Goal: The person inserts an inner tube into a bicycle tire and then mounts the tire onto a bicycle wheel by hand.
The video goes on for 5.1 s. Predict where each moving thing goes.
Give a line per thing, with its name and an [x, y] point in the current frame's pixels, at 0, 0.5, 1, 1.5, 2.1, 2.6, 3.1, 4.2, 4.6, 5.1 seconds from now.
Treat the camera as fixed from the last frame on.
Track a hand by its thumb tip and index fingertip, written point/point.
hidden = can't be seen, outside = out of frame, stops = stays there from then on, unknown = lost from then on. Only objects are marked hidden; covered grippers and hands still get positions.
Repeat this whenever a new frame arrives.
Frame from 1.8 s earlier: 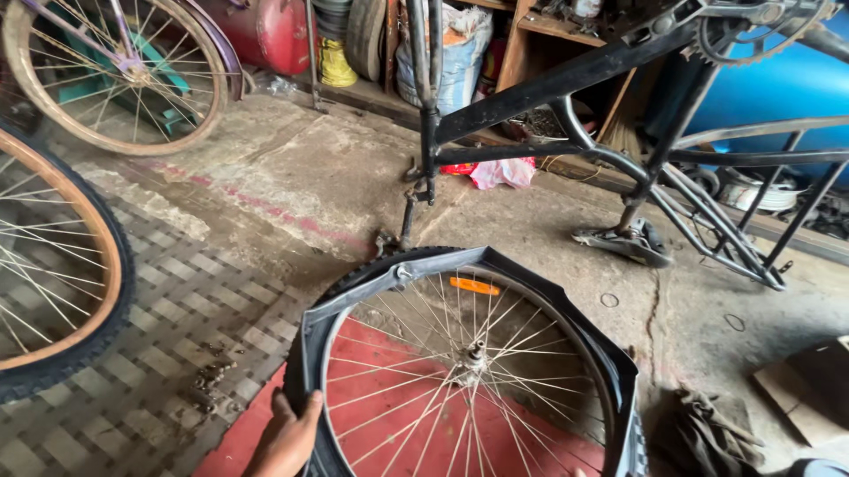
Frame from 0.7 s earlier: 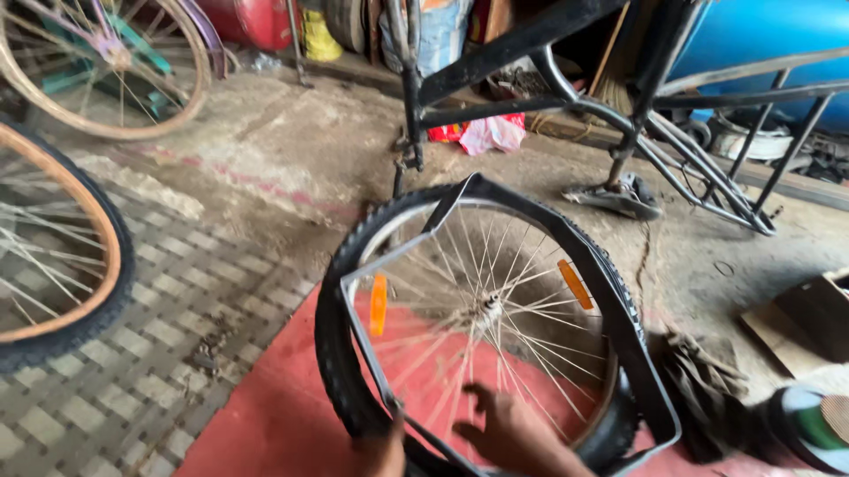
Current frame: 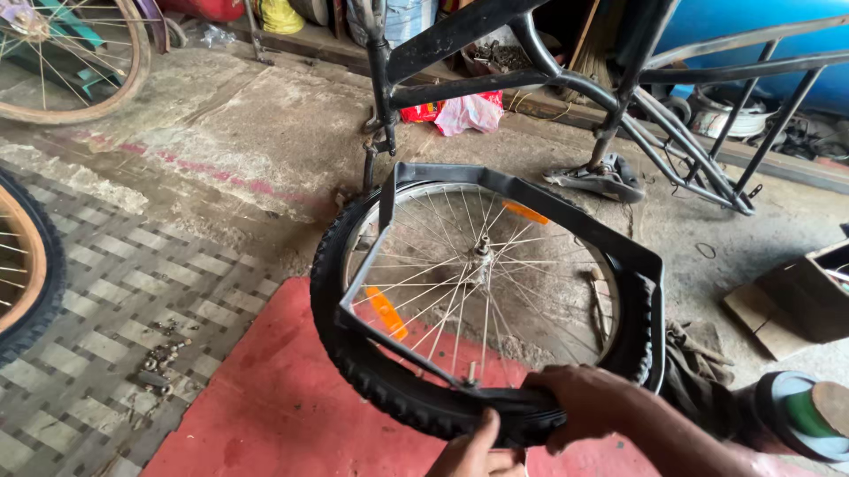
spoked bicycle wheel with black knobby tire: [482, 260] [458, 320] [464, 281] [451, 300] [450, 314] [454, 316] [468, 291] [465, 316] stops
flat dark grey rubber inner tube: [511, 187] [493, 227] [494, 176] [489, 183] [492, 190] [504, 191] [511, 174] [459, 167] [459, 177] [536, 208]
left hand: [490, 426]/[514, 438] outside/[393, 471] [371, 449]/[384, 419] outside/[385, 461] outside outside outside/[426, 466] outside outside [273, 466]/[321, 417]
right hand: [558, 456]/[526, 405] outside/[510, 467] [477, 442]/[481, 386] outside/[473, 454] outside outside outside/[490, 467] outside outside outside/[586, 433]

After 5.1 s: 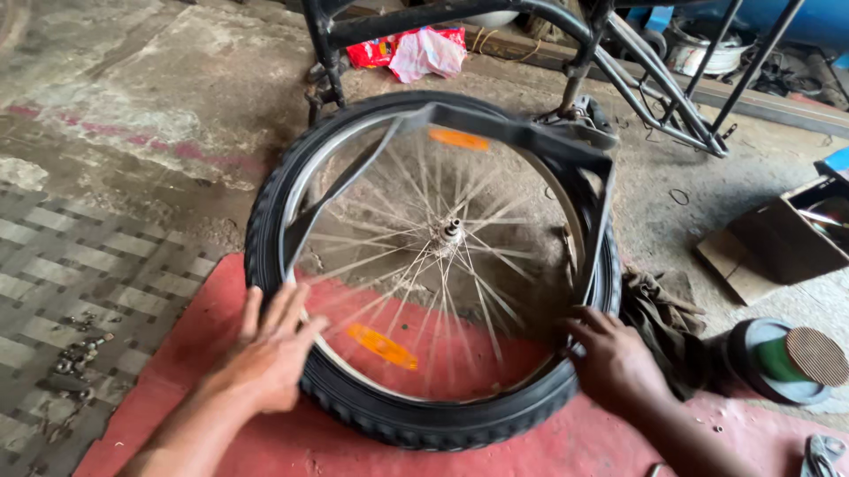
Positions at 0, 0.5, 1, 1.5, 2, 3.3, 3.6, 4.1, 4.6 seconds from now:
spoked bicycle wheel with black knobby tire: [448, 237] [444, 226] [448, 223] [450, 227] [443, 236] [451, 262] [441, 275] [431, 299] [447, 296]
flat dark grey rubber inner tube: [511, 133] [566, 179] [553, 153] [550, 149] [514, 124] [508, 140] [499, 157] [486, 173] [497, 164]
left hand: [293, 362]/[331, 321] [441, 413]/[452, 372] [402, 399]/[416, 385] [435, 434]/[442, 378] [391, 418]/[402, 396] [416, 472]/[412, 453] outside outside outside
right hand: [577, 355]/[554, 320] [523, 400]/[499, 329] [531, 397]/[508, 375] [506, 432]/[471, 392] [488, 449]/[477, 415] outside/[450, 454] outside [313, 449]/[322, 439] [297, 469]/[295, 450]

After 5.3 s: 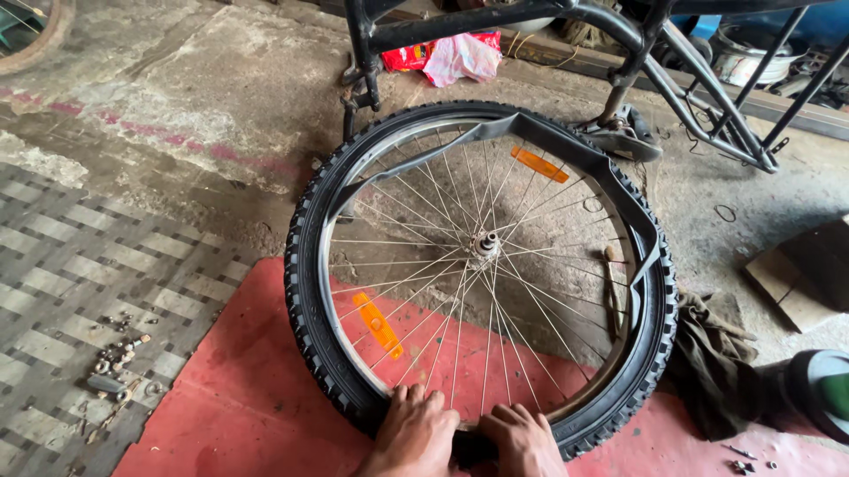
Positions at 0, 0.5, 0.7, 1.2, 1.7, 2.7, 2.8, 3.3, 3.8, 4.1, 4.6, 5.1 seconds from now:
spoked bicycle wheel with black knobby tire: [484, 249] [483, 247] [483, 252] [474, 254] [470, 254] [463, 236] [463, 233] [474, 213] [487, 193] [494, 183] [497, 178] [486, 179]
flat dark grey rubber inner tube: [544, 135] [541, 138] [541, 145] [535, 148] [533, 149] [537, 139] [533, 133] [532, 120] [539, 103] [542, 91] [549, 86] [614, 169]
left hand: [453, 459]/[441, 434] [440, 435]/[443, 419] [433, 447]/[440, 422] [435, 460]/[429, 420] [422, 437]/[433, 420] [418, 418]/[425, 364] [420, 410]/[416, 357] [442, 371]/[425, 334] [461, 347]/[442, 312] [469, 330]/[454, 297] [465, 331]/[469, 300] [391, 258]/[401, 245]
right hand: [480, 464]/[478, 430] [467, 458]/[469, 436] [465, 453]/[468, 438] [461, 445]/[451, 386] [454, 449]/[451, 406] [725, 438]/[722, 427] [726, 430]/[725, 418] [469, 329]/[463, 323] [463, 322]/[460, 325] [465, 301]/[468, 302] [517, 268]/[512, 270] [623, 244]/[620, 207]

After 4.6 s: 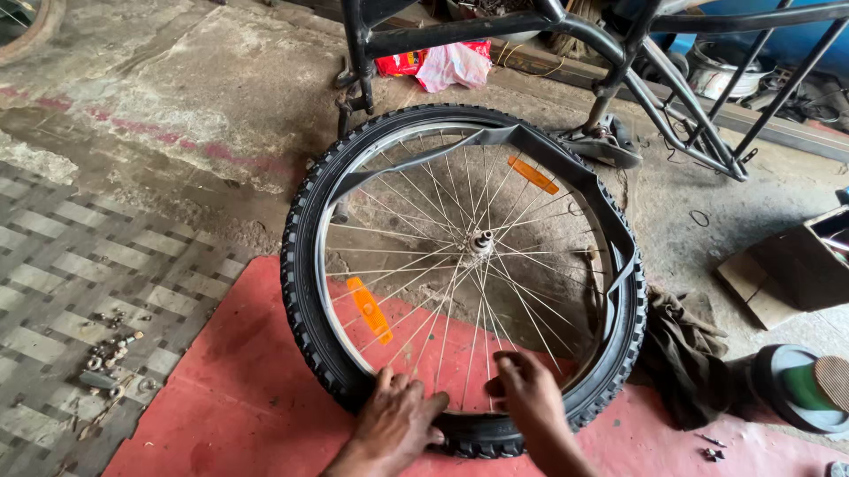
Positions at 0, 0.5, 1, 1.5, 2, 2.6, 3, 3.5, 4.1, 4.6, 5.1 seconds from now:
spoked bicycle wheel with black knobby tire: [479, 248] [467, 245] [470, 246] [471, 255] [464, 259] [459, 261] [459, 266] [456, 282] [444, 297] [447, 290] [447, 285]
flat dark grey rubber inner tube: [541, 146] [615, 244] [619, 303] [598, 335] [581, 327] [582, 312] [586, 311] [572, 352] [548, 409] [443, 451] [437, 457]
left hand: [437, 439]/[443, 397] [346, 358]/[359, 339] [384, 415]/[397, 386] [374, 414]/[384, 406] [370, 425]/[401, 402] [363, 404]/[366, 404] [296, 395]/[335, 342] [335, 454]/[375, 412] outside/[345, 431] outside/[370, 417] [350, 461]/[375, 419]
right hand: [500, 361]/[494, 357] [625, 335]/[622, 291] [546, 363]/[524, 342] [512, 419]/[487, 382] [493, 455]/[485, 435] [463, 475]/[455, 437] [473, 452]/[474, 396] outside/[481, 445] outside/[412, 466] outside/[527, 429] outside/[505, 437]

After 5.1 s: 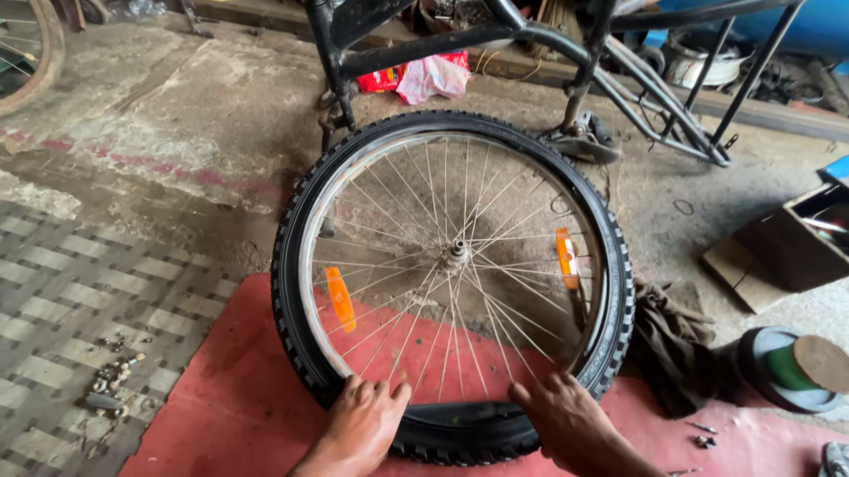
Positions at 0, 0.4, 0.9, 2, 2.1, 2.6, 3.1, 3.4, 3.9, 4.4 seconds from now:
left hand: [379, 421]/[398, 382] [410, 426]/[424, 411] [378, 428]/[400, 395] [415, 428]/[430, 405] [418, 424]/[436, 401] [391, 426]/[404, 395] [385, 404]/[399, 392] [381, 425]/[398, 390] [396, 432]/[406, 365] [354, 388]/[375, 364]
right hand: [545, 449]/[520, 392] [518, 450]/[496, 410] [578, 433]/[552, 347] [527, 441]/[494, 398] [521, 462]/[493, 401] [560, 437]/[530, 373] [528, 447]/[514, 384] [543, 438]/[522, 385] [433, 403]/[441, 378] [450, 459]/[444, 393]

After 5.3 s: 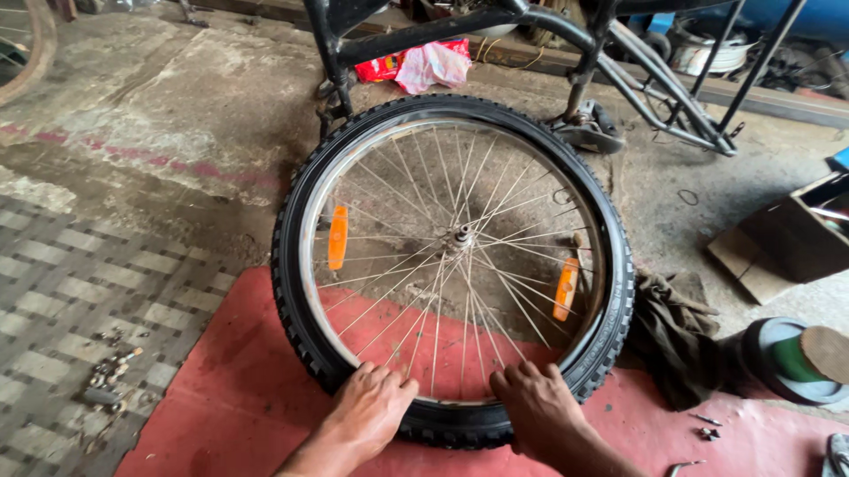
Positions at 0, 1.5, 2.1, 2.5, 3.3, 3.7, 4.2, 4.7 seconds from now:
spoked bicycle wheel with black knobby tire: [459, 244] [457, 246] [455, 246] [455, 242] [460, 241] [465, 240] [466, 240] [468, 225]
left hand: [396, 399]/[407, 388] [363, 390]/[373, 385] [342, 375]/[356, 368] [347, 365]/[311, 312] [351, 358]/[293, 339] [355, 363]/[319, 369] [356, 349]/[330, 349] [363, 302]/[350, 316]
right hand: [514, 454]/[494, 387] [544, 442]/[527, 386] [555, 437]/[531, 372] [502, 439]/[483, 392] [514, 439]/[505, 376] [499, 439]/[496, 391] [513, 437]/[504, 402] [417, 392]/[420, 364]

